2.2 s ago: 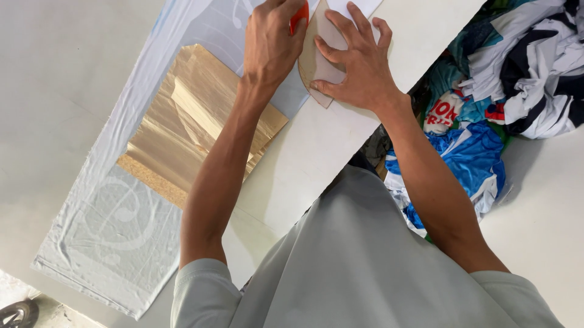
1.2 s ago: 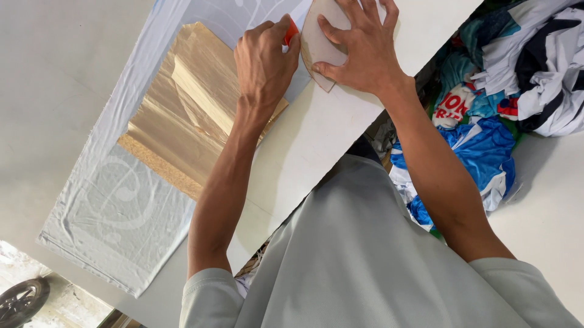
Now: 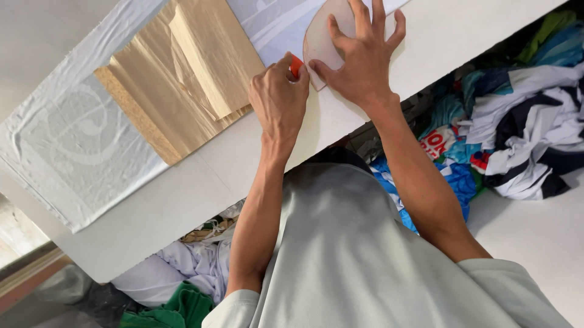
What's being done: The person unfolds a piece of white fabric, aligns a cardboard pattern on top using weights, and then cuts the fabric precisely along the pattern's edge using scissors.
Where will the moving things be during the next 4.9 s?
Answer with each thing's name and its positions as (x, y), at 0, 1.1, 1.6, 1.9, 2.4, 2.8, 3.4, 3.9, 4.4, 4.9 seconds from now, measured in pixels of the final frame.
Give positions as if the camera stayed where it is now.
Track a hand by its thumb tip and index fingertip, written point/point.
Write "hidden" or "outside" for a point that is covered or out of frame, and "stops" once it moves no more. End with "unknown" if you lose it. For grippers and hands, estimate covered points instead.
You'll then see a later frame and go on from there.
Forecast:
orange tailor's chalk: (296, 66) (329, 114) (337, 120) (388, 109) outside outside outside stops
small curved cardboard template: (325, 41) (418, 41) (393, 81) (386, 83) outside outside outside stops
left hand: (297, 67)/(294, 83) (326, 120)/(321, 104) (334, 123)/(328, 109) (388, 111)/(380, 102) (480, 29)/(485, 22) (429, 34)/(430, 31) (417, 22)/(418, 18) outside outside outside
right hand: (309, 62)/(329, 26) (385, 73)/(421, 39) (367, 104)/(438, 65) (412, 105)/(431, 84) outside outside outside outside outside outside

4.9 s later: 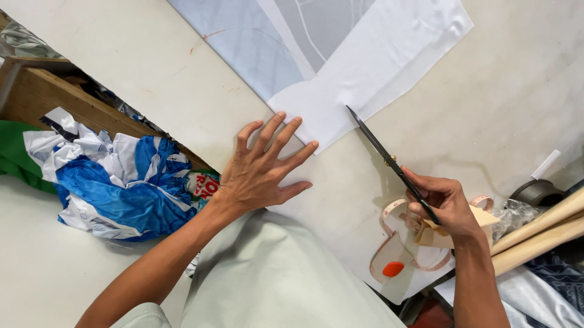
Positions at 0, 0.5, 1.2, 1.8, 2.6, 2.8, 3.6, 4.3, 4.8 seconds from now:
black tailor's scissors: (391, 161) (382, 149) (372, 131) (369, 119) (360, 103) (363, 101) (356, 89) (355, 68) (361, 59)
left hand: (313, 181)/(315, 143) (311, 180)/(315, 142) (310, 179)/(315, 138) (308, 179)/(312, 138) (306, 175)/(309, 137) (305, 175)/(309, 136) (304, 174)/(306, 135) (301, 171)/(301, 134) (301, 171)/(300, 134)
right hand: (412, 209)/(403, 169) (401, 194)/(396, 157) (397, 180)/(388, 139) (393, 165)/(385, 127) (390, 147)/(377, 106) (393, 145)/(379, 104) (389, 132)/(373, 91) (393, 107)/(370, 64) (407, 93)/(376, 49)

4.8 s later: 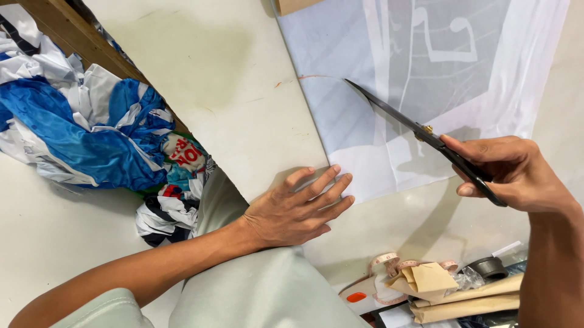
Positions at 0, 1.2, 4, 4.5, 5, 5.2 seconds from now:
black tailor's scissors: (425, 135) (445, 113) hidden hidden (459, 68) (475, 54)
left hand: (328, 220)/(348, 196) (328, 217)/(345, 196) (323, 213)/(336, 196) (322, 215)/(335, 197) (324, 212)/(336, 194) (329, 219)/(341, 192)
right hand: (459, 194)/(447, 138) (499, 170)/(466, 110) unknown

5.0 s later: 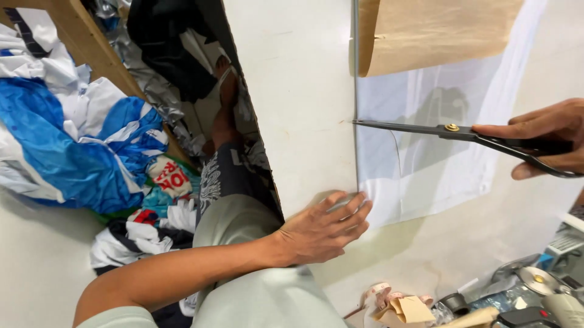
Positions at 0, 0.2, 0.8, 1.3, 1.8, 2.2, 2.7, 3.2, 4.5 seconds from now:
black tailor's scissors: (454, 131) (459, 124) (460, 123) (386, 178) (379, 288) (365, 279) (364, 273) (362, 271) (366, 259)
large brown paper pattern: (433, 32) (433, 32) (433, 32) (433, 32) (433, 32) (433, 32) (433, 32) (433, 32) outside
curved white fabric offcut: (378, 171) (378, 171) (378, 171) (355, 203) hidden hidden hidden hidden hidden
left hand: (347, 233)/(359, 217) (346, 242)/(360, 217) (347, 229)/(359, 215) (331, 236)/(328, 241) (147, 213)/(150, 185) outside outside outside outside
right hand: (506, 173)/(462, 130) (523, 169)/(478, 122) (529, 160)/(478, 114) (418, 243)/(408, 194) (343, 310)/(379, 300) (336, 270)/(351, 284) (337, 256)/(349, 278) (335, 255)/(349, 276) (332, 249)/(356, 267)

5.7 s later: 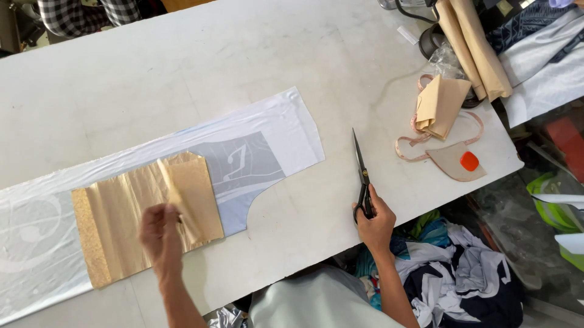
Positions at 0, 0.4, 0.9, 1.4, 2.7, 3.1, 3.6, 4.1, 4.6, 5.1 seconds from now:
black tailor's scissors: (364, 174) (361, 176) (363, 173) (358, 179) (314, 214) (314, 212) (313, 209) (312, 205) (306, 198) (301, 191)
large brown paper pattern: (148, 219) (170, 209) (178, 206) stops
left hand: (172, 206)/(173, 208) (274, 187)/(273, 180) (278, 178)/(266, 164) (280, 175)/(267, 160) (276, 167)/(264, 157) (276, 167)/(264, 157) (273, 166)/(264, 157) (272, 167)/(264, 156) stops
right hand: (356, 205)/(370, 184) (356, 206)/(370, 186) (358, 202)/(372, 183) (355, 211)/(368, 189) (325, 246)/(324, 221) (330, 247)/(323, 220) (325, 244)/(322, 218) (330, 243)/(321, 212) (322, 233)/(314, 204) (312, 223)/(310, 199)

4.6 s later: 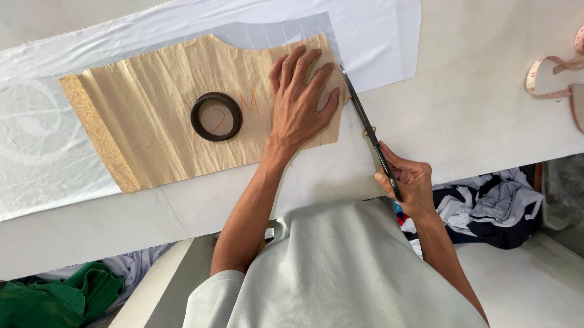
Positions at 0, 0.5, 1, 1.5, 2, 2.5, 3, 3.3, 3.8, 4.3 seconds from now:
black tailor's scissors: (370, 132) (365, 122) (362, 115) (358, 108) (358, 102) (356, 97) (353, 91) stops
right hand: (380, 180)/(380, 143) (371, 167)/(375, 135) (367, 160)/(372, 128) (370, 157)/(370, 122) (363, 147)/(368, 115) (363, 146)/(368, 113) (355, 133)/(362, 106) (360, 133)/(363, 105) (367, 130)/(365, 103) (367, 129)/(365, 102)

